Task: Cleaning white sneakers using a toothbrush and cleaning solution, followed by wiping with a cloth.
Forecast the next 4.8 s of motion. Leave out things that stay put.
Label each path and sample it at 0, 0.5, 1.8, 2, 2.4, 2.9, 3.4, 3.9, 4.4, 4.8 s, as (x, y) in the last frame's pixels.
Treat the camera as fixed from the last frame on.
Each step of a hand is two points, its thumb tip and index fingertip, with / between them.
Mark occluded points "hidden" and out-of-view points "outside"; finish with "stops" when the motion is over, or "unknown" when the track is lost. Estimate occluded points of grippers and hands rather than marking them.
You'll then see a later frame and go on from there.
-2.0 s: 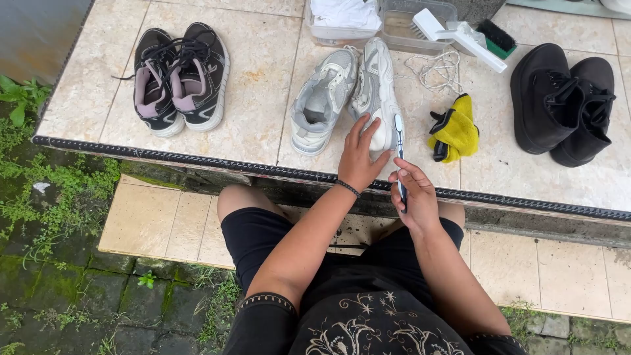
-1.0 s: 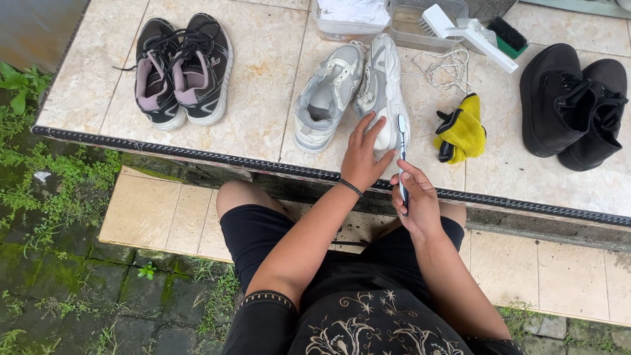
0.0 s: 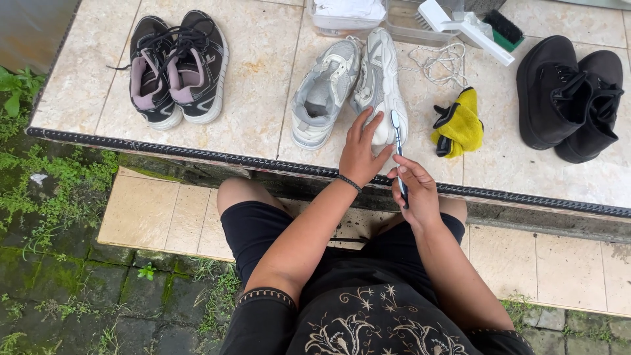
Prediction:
blue and white toothbrush: (400, 157) (405, 168) (397, 169) (393, 153) (399, 177) (404, 171) (399, 159) (401, 154) (408, 167) (403, 168)
right hand: (403, 169)/(396, 157) (406, 181)/(399, 170) (399, 182)/(393, 170) (395, 164)/(389, 152) (402, 189)/(396, 177) (407, 185)/(401, 172) (401, 172)/(394, 159) (405, 166)/(399, 154) (410, 180)/(404, 167) (407, 181)/(400, 167)

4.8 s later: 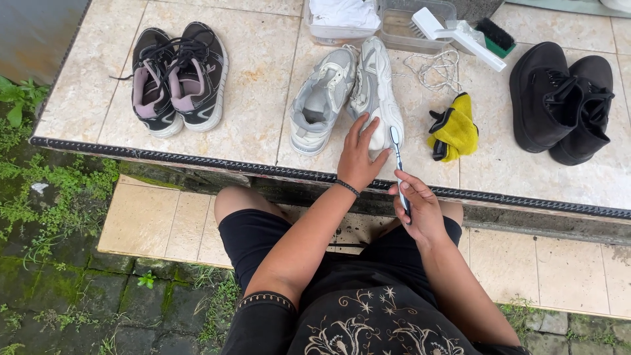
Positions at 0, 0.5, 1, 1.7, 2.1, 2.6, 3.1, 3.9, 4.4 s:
blue and white toothbrush: (400, 173) (398, 163) (399, 164) (397, 163) (401, 183) (400, 174) (397, 159) (394, 172) (391, 159)
right hand: (404, 185)/(397, 172) (401, 174)/(394, 161) (402, 174)/(395, 161) (401, 175)/(394, 161) (405, 193)/(398, 181) (403, 187)/(396, 175) (400, 170)/(393, 158) (398, 183)/(391, 172) (394, 168)/(387, 156)

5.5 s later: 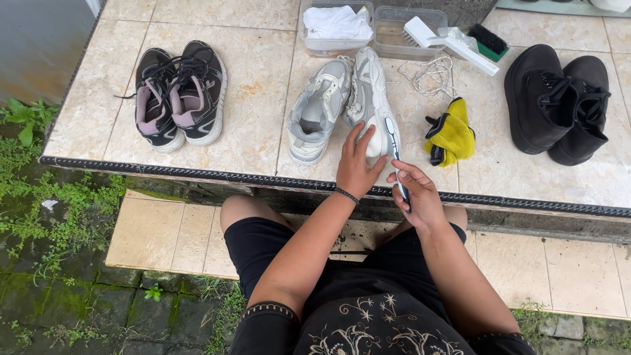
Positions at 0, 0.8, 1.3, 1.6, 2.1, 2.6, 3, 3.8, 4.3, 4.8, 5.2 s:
blue and white toothbrush: (398, 164) (396, 162) (393, 163) (403, 177) (398, 165) (403, 166) (409, 183) (405, 179) (406, 175) (397, 155) (402, 163)
right hand: (402, 174)/(395, 161) (401, 173)/(393, 161) (399, 173)/(392, 161) (408, 189)/(401, 177) (402, 177)/(396, 164) (407, 177)/(401, 164) (412, 195)/(406, 182) (409, 191)/(403, 178) (410, 188)/(404, 175) (401, 168)/(396, 155) (408, 175)/(402, 161)

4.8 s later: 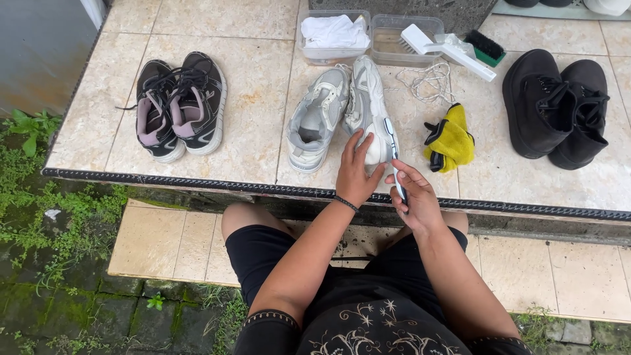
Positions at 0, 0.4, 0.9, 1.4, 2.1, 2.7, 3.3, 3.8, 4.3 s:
blue and white toothbrush: (396, 163) (401, 170) (400, 178) (403, 167) (408, 171) (407, 168) (400, 159) (400, 149) (396, 145)
right hand: (401, 175)/(395, 162) (407, 182)/(401, 168) (402, 191)/(396, 178) (405, 179)/(400, 166) (410, 183)/(412, 160) (409, 180)/(410, 157) (401, 171)/(403, 147) (402, 156)/(403, 134) (398, 152)/(399, 131)

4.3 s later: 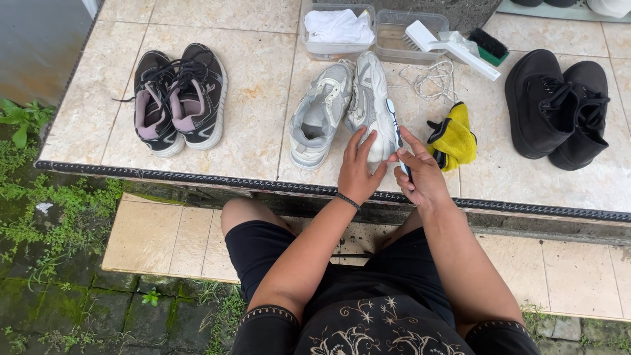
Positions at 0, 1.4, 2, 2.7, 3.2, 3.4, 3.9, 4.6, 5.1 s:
blue and white toothbrush: (399, 143) (400, 158) (404, 183) (405, 178) (401, 177) (405, 184) (403, 184) (411, 188) (401, 175)
right hand: (401, 151)/(402, 129) (402, 167)/(404, 145) (407, 194)/(407, 174) (409, 190)/(408, 169) (404, 190)/(404, 170) (409, 194)/(408, 174) (407, 196)/(406, 176) (414, 200)/(414, 181) (405, 187)/(404, 168)

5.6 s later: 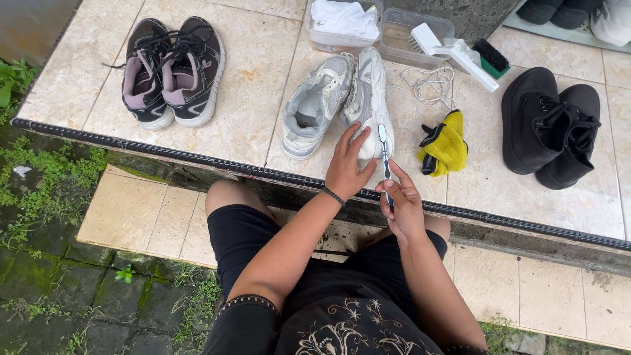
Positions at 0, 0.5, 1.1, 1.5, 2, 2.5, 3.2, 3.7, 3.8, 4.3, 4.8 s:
blue and white toothbrush: (386, 170) (389, 172) (391, 175) (387, 193) (384, 178) (385, 165) (391, 171) (397, 181) (397, 172) (406, 195) (397, 194)
right hand: (389, 181)/(390, 162) (392, 183)/(392, 165) (393, 187)/(393, 168) (389, 206)/(390, 187) (388, 191)/(388, 172) (390, 179)/(389, 159) (395, 184)/(394, 165) (401, 195)/(401, 176) (399, 186)/(400, 168) (410, 205)/(409, 189) (400, 208)/(399, 189)

